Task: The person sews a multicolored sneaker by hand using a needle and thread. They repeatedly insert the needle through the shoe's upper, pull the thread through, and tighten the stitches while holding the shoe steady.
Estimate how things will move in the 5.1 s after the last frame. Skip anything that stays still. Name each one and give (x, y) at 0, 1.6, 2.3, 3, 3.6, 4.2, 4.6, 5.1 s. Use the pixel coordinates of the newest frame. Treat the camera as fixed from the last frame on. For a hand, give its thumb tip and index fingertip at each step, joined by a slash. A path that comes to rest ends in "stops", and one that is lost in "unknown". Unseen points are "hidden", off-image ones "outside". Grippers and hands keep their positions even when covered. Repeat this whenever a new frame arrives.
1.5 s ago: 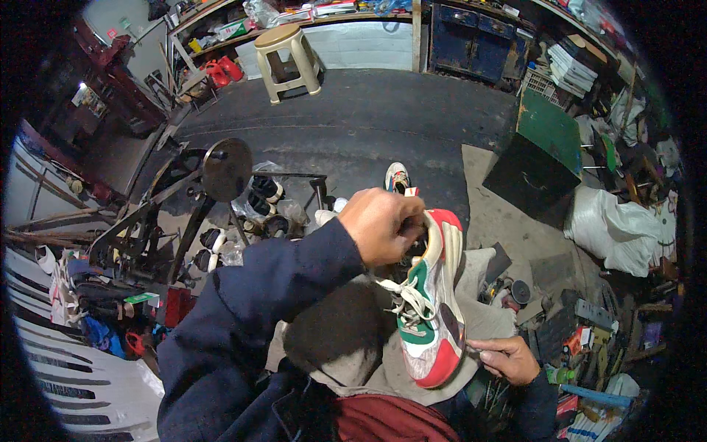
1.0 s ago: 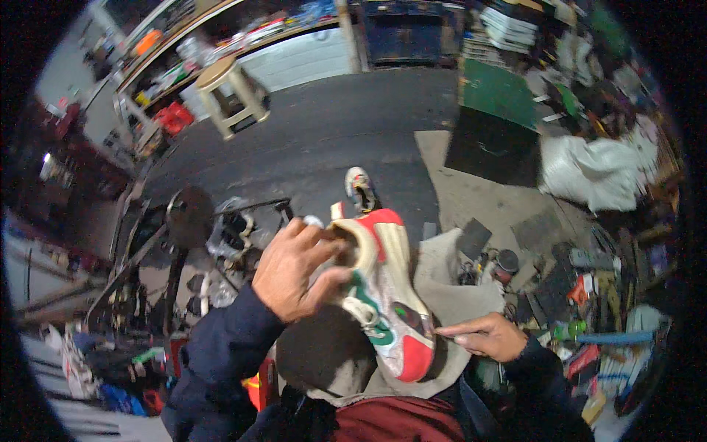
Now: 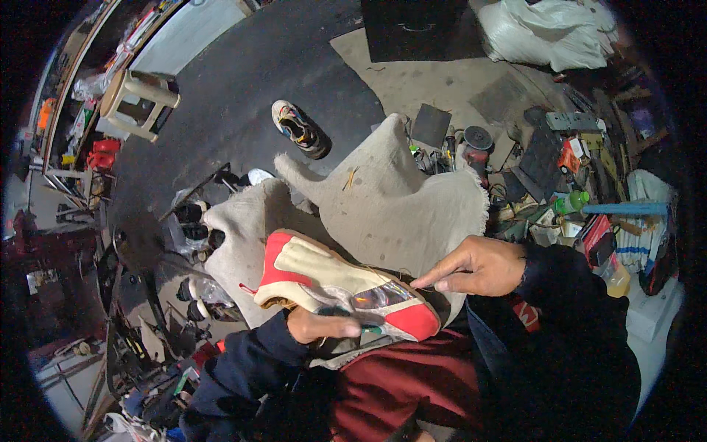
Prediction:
red, cream and green sneaker: (345, 290) (328, 269) (342, 268) (339, 264) (342, 264) (363, 295) (378, 299) (378, 297)
metal sewing awl (hook needle): (428, 288) (397, 298) (424, 273) (423, 272) (427, 270) (446, 275) (465, 282) (465, 301)
left hand: (360, 333)/(376, 302) (365, 301)/(369, 284) (291, 273)/(304, 272) (304, 291)/(303, 269) (301, 296)/(296, 274) (245, 316)/(257, 311) (329, 338)/(333, 308) (375, 316)/(388, 293)
right hand: (443, 289)/(418, 284) (396, 302)/(399, 299) (422, 281)/(415, 279) (421, 282)/(409, 279) (425, 283)/(414, 279) (443, 291)/(431, 288) (456, 302)/(443, 297) (457, 319)/(449, 309)

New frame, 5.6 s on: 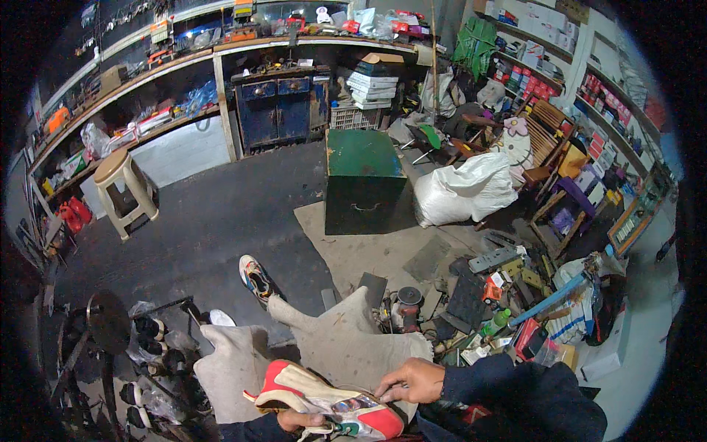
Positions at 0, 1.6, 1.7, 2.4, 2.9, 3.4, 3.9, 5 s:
metal sewing awl (hook needle): (389, 387) (393, 387) (407, 375) (390, 389) stops
tan sewing thread: hidden (376, 392) (390, 381) (284, 409) (252, 359) (231, 427) (220, 436) (375, 377)
left hand: (322, 418)/(339, 402) (314, 392)/(318, 386) (313, 391)/(317, 386) (276, 415)/(260, 421) (231, 336)/(224, 348) (179, 426)/(180, 438) (119, 419)/(132, 426) (272, 410)/(271, 405)
right hand: (385, 401)/(379, 396) (395, 388)/(379, 385) (427, 371)/(408, 375) (367, 405)/(386, 396) (370, 399)/(385, 395) stops

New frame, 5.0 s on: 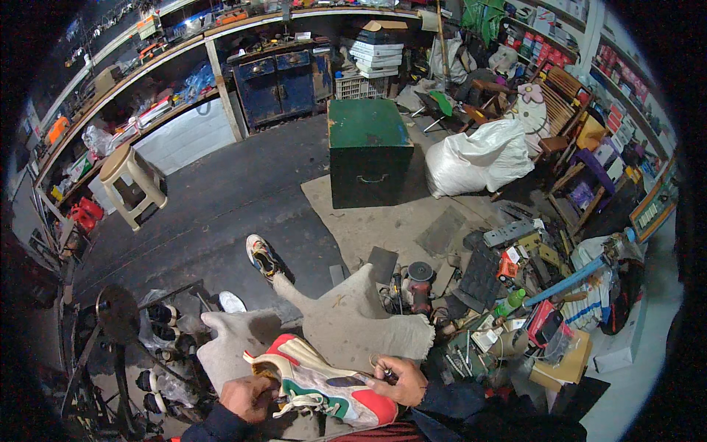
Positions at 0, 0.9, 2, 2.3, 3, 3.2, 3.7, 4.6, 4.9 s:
red, cream and green sneaker: (321, 382) (322, 384) (308, 377) (311, 378) (301, 373) (299, 372) (298, 370) (298, 374) (302, 375)
metal sewing awl (hook needle): (388, 375) (388, 377) (372, 393) (373, 396) (371, 386) (377, 384) (375, 387) (384, 382) (383, 390)
tan sewing thread: (373, 364) (371, 367) (258, 347) (260, 347) (348, 393) (363, 384) (361, 383) (348, 382) (343, 387)
left hand: (270, 395)/(269, 390) (221, 357)/(240, 370) (372, 418)/(362, 393) (374, 418)/(365, 394) (359, 411)/(350, 389) (360, 404)/(361, 387) (355, 398)/(359, 390) (328, 387)/(329, 387) (326, 388)/(328, 387)
right hand: (367, 383)/(383, 379) (367, 387)/(383, 383) (368, 401)/(374, 410) (371, 402)/(373, 411) (364, 391)/(360, 372) (374, 392)/(368, 365) (370, 395)/(366, 379) (385, 389)/(379, 383) (380, 397)/(376, 392)

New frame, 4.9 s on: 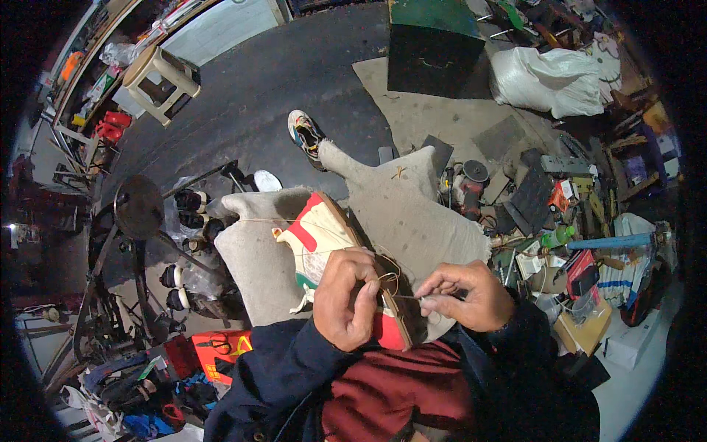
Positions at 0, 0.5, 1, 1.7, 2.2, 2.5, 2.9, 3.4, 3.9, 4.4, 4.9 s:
red, cream and green sneaker: (342, 263) (342, 264) (346, 270) (343, 264) (342, 264) (341, 264) (341, 265) (342, 263) (340, 266) (350, 267) (361, 261)
metal sewing awl (hook needle): (433, 295) (431, 281) (428, 274) (427, 280) (536, 225) (580, 195) (458, 270) (422, 279) (422, 311) (437, 311) (449, 300)
tan sewing thread: (390, 283) (387, 281) (395, 280) (390, 282) (394, 282) (391, 278) (409, 280) (396, 292) (411, 314) (257, 229) (277, 277)
left hand: (370, 282)/(373, 281) (364, 281)/(369, 273) (211, 261)/(196, 243) (377, 293)/(376, 289) (370, 287)/(368, 285) (371, 283)/(369, 282) (370, 282)/(368, 282) (393, 329)/(386, 267) (384, 327)/(384, 281) (288, 279)/(298, 258) (237, 268)/(248, 276)
right hand: (429, 303)/(425, 295) (425, 287)/(425, 279) (427, 280)/(424, 260) (418, 284)/(419, 277) (545, 226)/(517, 225) (565, 200)/(550, 173) (433, 278)/(435, 283) (391, 301)/(406, 294) (390, 323)/(420, 319) (402, 318)/(431, 317) (414, 310)/(444, 311)

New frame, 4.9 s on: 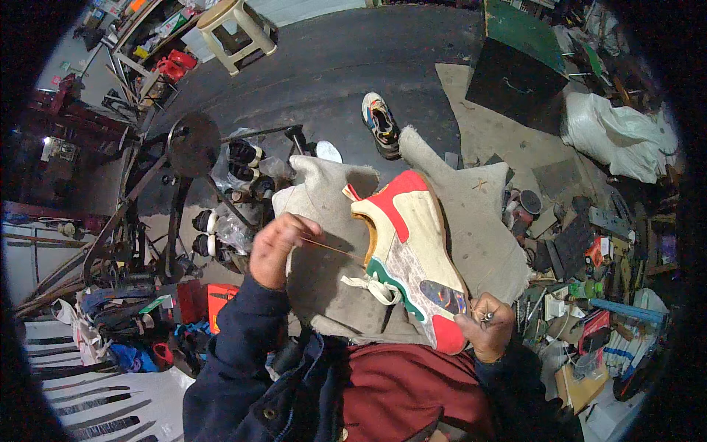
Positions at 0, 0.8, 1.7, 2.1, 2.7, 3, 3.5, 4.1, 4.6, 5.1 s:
red, cream and green sneaker: (414, 256) (391, 262) (388, 250) (394, 255) (401, 263) (402, 263) (396, 259) (396, 253) (397, 248) (408, 256)
metal sewing awl (hook needle): (487, 317) (453, 330) (452, 326) (460, 322) (526, 268) (463, 340) (462, 333) (461, 322) (465, 315) (480, 309)
tan sewing thread: (334, 250) (327, 231) (310, 218) (462, 284) stops
left hand: (296, 230)/(304, 241) (221, 173)/(234, 185) (262, 165)/(269, 177) (270, 173)/(257, 161) (426, 343)/(434, 266) (427, 342)/(433, 266) (439, 338)/(441, 268) (438, 332)/(453, 271) (446, 326)/(454, 257) (265, 193)/(267, 181)
right hand: (452, 317)/(479, 326) (418, 332)/(450, 333) (418, 325)/(452, 328) (425, 325)/(455, 328) (525, 257)/(526, 249) (461, 351)/(454, 320) (473, 348)/(457, 323) (475, 333)/(456, 320) (473, 324)/(454, 313) (486, 319)/(472, 311)

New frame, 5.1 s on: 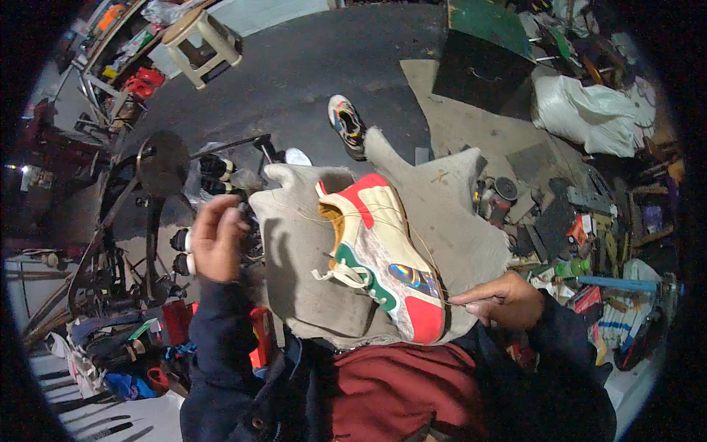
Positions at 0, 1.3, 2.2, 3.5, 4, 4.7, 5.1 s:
red, cream and green sneaker: (384, 256) (385, 265) (368, 262) (371, 246) (401, 258) (387, 259) (393, 262)
metal sewing awl (hook needle): (464, 302) (447, 305) (439, 309) hidden (470, 291) stops
left hand: (234, 207)/(235, 195) (344, 289)/(364, 261) (393, 307)/(404, 291) (399, 294)/(412, 281) (350, 248)/(369, 248) (338, 276)/(348, 256) (336, 269)/(337, 262)
right hand: (471, 311)/(455, 304) (456, 315)/(441, 308) (441, 316)/(424, 307) (446, 293)/(439, 289) (470, 293)/(460, 289) stops

